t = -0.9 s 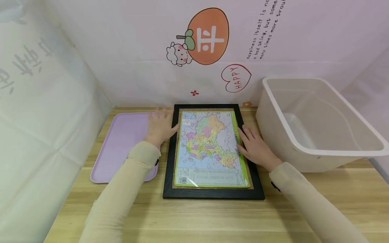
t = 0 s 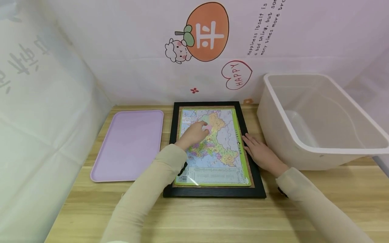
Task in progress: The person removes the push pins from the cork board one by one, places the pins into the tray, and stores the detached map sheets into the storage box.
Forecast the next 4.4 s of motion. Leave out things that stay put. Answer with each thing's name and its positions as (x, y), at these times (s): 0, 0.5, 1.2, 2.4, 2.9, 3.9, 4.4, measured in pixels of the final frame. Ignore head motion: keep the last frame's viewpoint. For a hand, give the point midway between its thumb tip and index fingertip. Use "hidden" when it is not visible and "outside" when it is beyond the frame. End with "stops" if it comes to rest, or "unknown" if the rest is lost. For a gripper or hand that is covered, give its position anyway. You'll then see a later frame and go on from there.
left hand: (212, 127) (228, 129) (235, 129) (237, 130) (235, 129) (239, 130) (239, 130)

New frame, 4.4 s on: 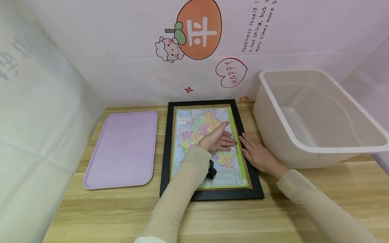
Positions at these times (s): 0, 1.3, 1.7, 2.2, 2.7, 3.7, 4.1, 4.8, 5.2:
small push pin: (236, 143) (236, 143) (236, 143) (234, 142) (224, 129) (163, 121) (151, 122) (142, 135) (143, 140)
left hand: (235, 130) (239, 140) (239, 140) (238, 139) (226, 126) (162, 116) (149, 117) (139, 129) (144, 133)

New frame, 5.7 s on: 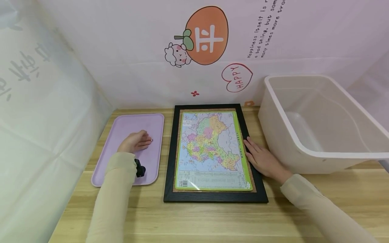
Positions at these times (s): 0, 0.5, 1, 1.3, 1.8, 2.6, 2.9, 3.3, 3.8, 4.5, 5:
left hand: (152, 134) (157, 127) (167, 125) (176, 131) (180, 134) stops

